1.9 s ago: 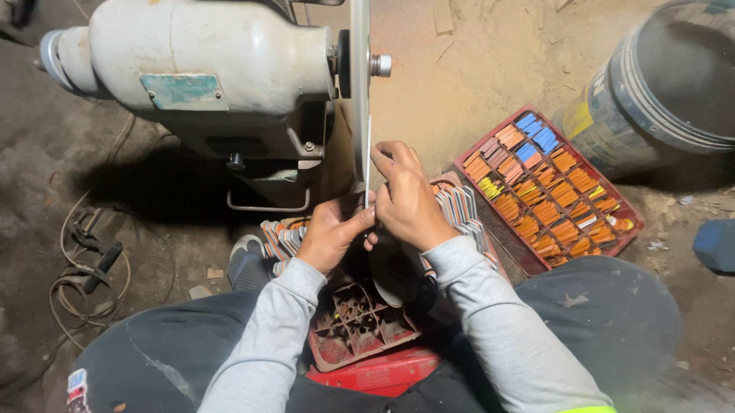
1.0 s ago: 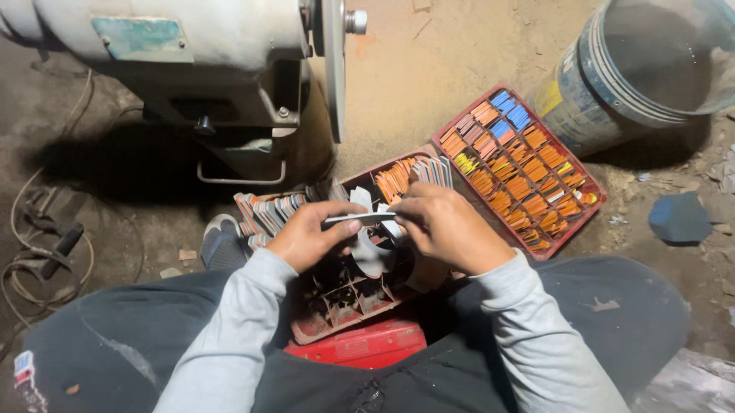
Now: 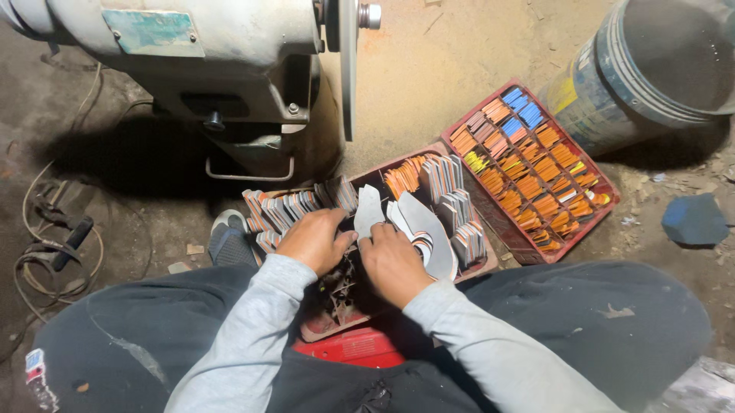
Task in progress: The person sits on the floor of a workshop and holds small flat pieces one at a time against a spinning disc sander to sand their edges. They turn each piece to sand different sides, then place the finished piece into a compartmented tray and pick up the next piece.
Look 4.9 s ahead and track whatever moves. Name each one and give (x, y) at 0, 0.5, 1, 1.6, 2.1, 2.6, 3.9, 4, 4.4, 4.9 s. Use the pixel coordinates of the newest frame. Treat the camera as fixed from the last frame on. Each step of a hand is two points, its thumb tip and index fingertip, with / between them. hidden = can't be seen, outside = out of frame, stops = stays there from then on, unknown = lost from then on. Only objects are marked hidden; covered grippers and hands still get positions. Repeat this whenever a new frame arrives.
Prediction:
white curved flat piece: (367, 218) (360, 212) (376, 171) (360, 94) (360, 142) (367, 155) (368, 148) (363, 116) (357, 97) (357, 184)
left hand: (353, 236)/(345, 217) (346, 231)/(339, 214) (370, 228)/(371, 190) (362, 163)/(361, 156) (366, 210)/(367, 183) (371, 221)/(364, 193) (372, 216)/(362, 188) (369, 190)/(364, 173) (361, 171)/(355, 173) (336, 240)/(327, 208)
right hand: (373, 258)/(370, 247) (369, 269)/(366, 233) (370, 214)/(380, 172) (373, 126)/(361, 77) (373, 171)/(358, 123) (390, 167)/(369, 138) (386, 165)/(362, 139) (378, 152)/(357, 107) (371, 133)/(356, 89) (385, 211)/(356, 191)

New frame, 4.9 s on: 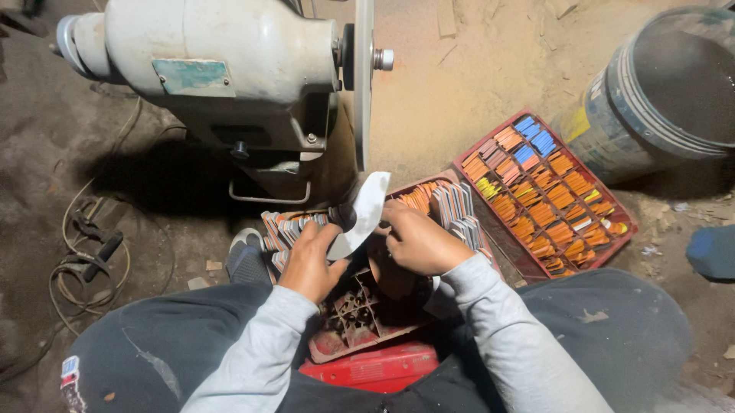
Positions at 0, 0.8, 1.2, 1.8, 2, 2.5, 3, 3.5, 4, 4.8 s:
white curved flat piece: (365, 215) (369, 150) (366, 204) (386, 242) (381, 230) (368, 152) (369, 205) (367, 159) (362, 209) (366, 190)
left hand: (347, 263)/(340, 231) (375, 202)/(372, 200) (373, 265)/(376, 244) (382, 267)/(363, 226) (394, 260)/(378, 207) (379, 189)/(377, 175) (384, 250)/(374, 213) (375, 195)/(379, 183) (375, 250)/(351, 222) (379, 234)/(377, 214)
right hand: (394, 237)/(366, 217) (382, 168)/(369, 127) (384, 221)/(367, 178) (418, 223)/(409, 204) (408, 205)/(408, 194) (396, 156)/(374, 127) (394, 203)/(379, 201) (390, 159)/(369, 135) (400, 211)/(383, 208) (391, 193)/(372, 177)

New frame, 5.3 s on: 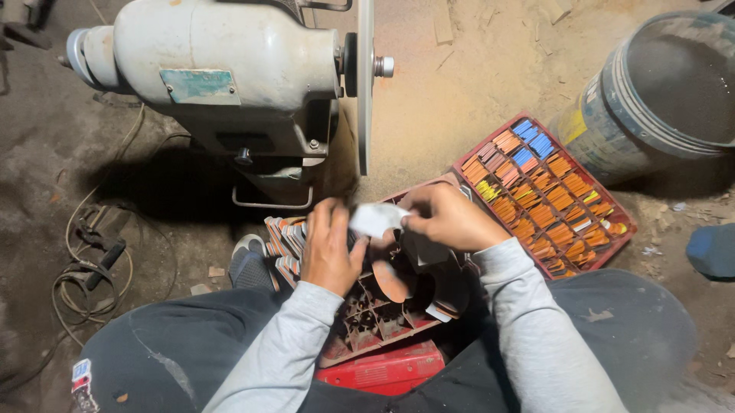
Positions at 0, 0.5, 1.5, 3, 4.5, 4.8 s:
white curved flat piece: (377, 219) (378, 162) (373, 212) (371, 144) (418, 231) (414, 237)
left hand: (361, 240)/(344, 206) (385, 209)/(379, 183) (365, 260)/(359, 233) (375, 191)/(377, 190) (404, 286)/(396, 252) (420, 285)/(400, 241)
right hand: (403, 223)/(401, 216) (387, 185)/(383, 155) (401, 217)/(379, 209) (385, 165)/(372, 125) (429, 229)/(434, 213) (425, 247)/(435, 232)

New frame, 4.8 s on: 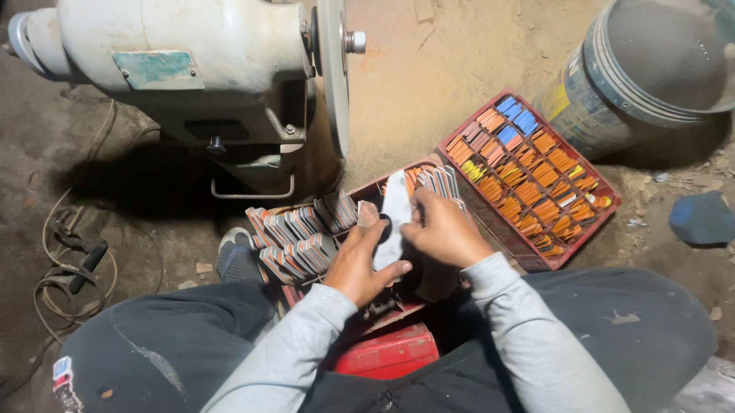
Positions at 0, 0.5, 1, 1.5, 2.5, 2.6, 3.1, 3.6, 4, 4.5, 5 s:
white curved flat piece: (395, 218) (348, 141) (393, 216) (414, 220) (430, 253) stops
orange curved flat piece: (367, 216) (367, 216) (367, 216) (367, 216) (372, 203) (363, 210) (370, 154) (343, 117) (348, 156) (338, 115) (360, 154)
left hand: (404, 266)/(381, 223) (355, 201)/(355, 177) (407, 267)/(392, 238) (411, 293)/(409, 271) (338, 226)/(326, 205) (346, 220)/(334, 197) (372, 222)/(374, 206) (352, 194)/(362, 187) (348, 225)/(339, 198) (350, 190)/(359, 196) (353, 225)/(343, 198)
right hand: (407, 227)/(416, 212) (363, 168)/(352, 137) (401, 208)/(398, 191) (426, 208)/(428, 207) (400, 214)/(400, 203) (404, 217)/(399, 206) (387, 148)/(390, 124) (366, 146)/(350, 110) (389, 172)/(365, 161) (364, 151)/(347, 113) (390, 172)/(367, 156)

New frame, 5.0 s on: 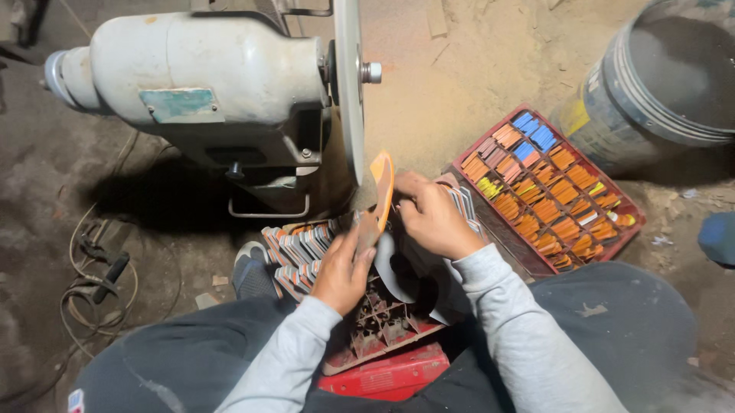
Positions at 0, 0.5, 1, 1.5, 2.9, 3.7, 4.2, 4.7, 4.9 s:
orange curved flat piece: (380, 201) (363, 162) (364, 228) (363, 194) (372, 174) (368, 229) (363, 176) (374, 231) (382, 223)
left hand: (370, 253)/(360, 225) (367, 213)/(376, 214) (337, 276)/(329, 243) (364, 253)/(375, 249) (384, 227)/(378, 210) (382, 273)/(356, 243) (377, 227)/(379, 209) (390, 278)/(361, 238) (401, 269)/(378, 231)
right hand: (408, 202)/(385, 186) (382, 183)/(366, 138) (400, 245)/(375, 210) (381, 210)/(366, 163) (399, 179)/(379, 162) (401, 224)/(384, 224) (388, 189)/(365, 166) (398, 228)/(384, 223) (394, 213)/(387, 211)

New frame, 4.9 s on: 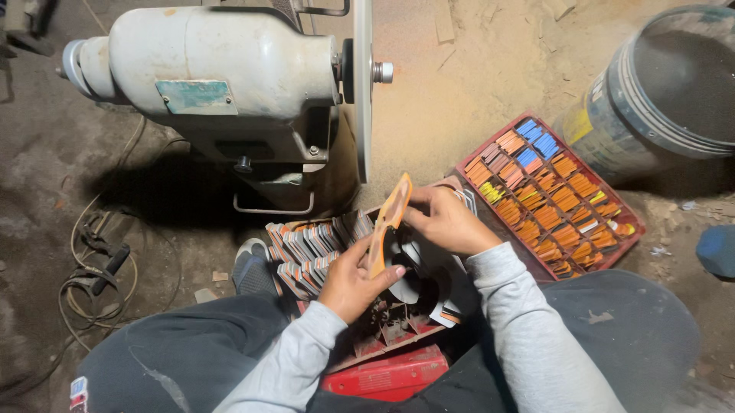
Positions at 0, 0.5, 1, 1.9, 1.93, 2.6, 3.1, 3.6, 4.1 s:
orange curved flat piece: (388, 220) (371, 179) (374, 220) (368, 220) (372, 222) (376, 160) (370, 201) (379, 176) (370, 193)
left hand: (403, 268)/(382, 230) (380, 228)/(387, 219) (388, 267)/(359, 230) (381, 269)/(358, 230) (383, 270)/(364, 231) (383, 215)/(373, 192) (377, 263)/(377, 237) (383, 232)/(380, 208) (379, 252)/(381, 230)
right hand: (399, 212)/(391, 210) (379, 180)/(371, 167) (398, 216)/(387, 212) (390, 224)/(381, 214) (390, 224)/(381, 209) (387, 162)/(375, 141) (395, 214)/(375, 187) (395, 184)/(376, 160) (389, 206)/(372, 174)

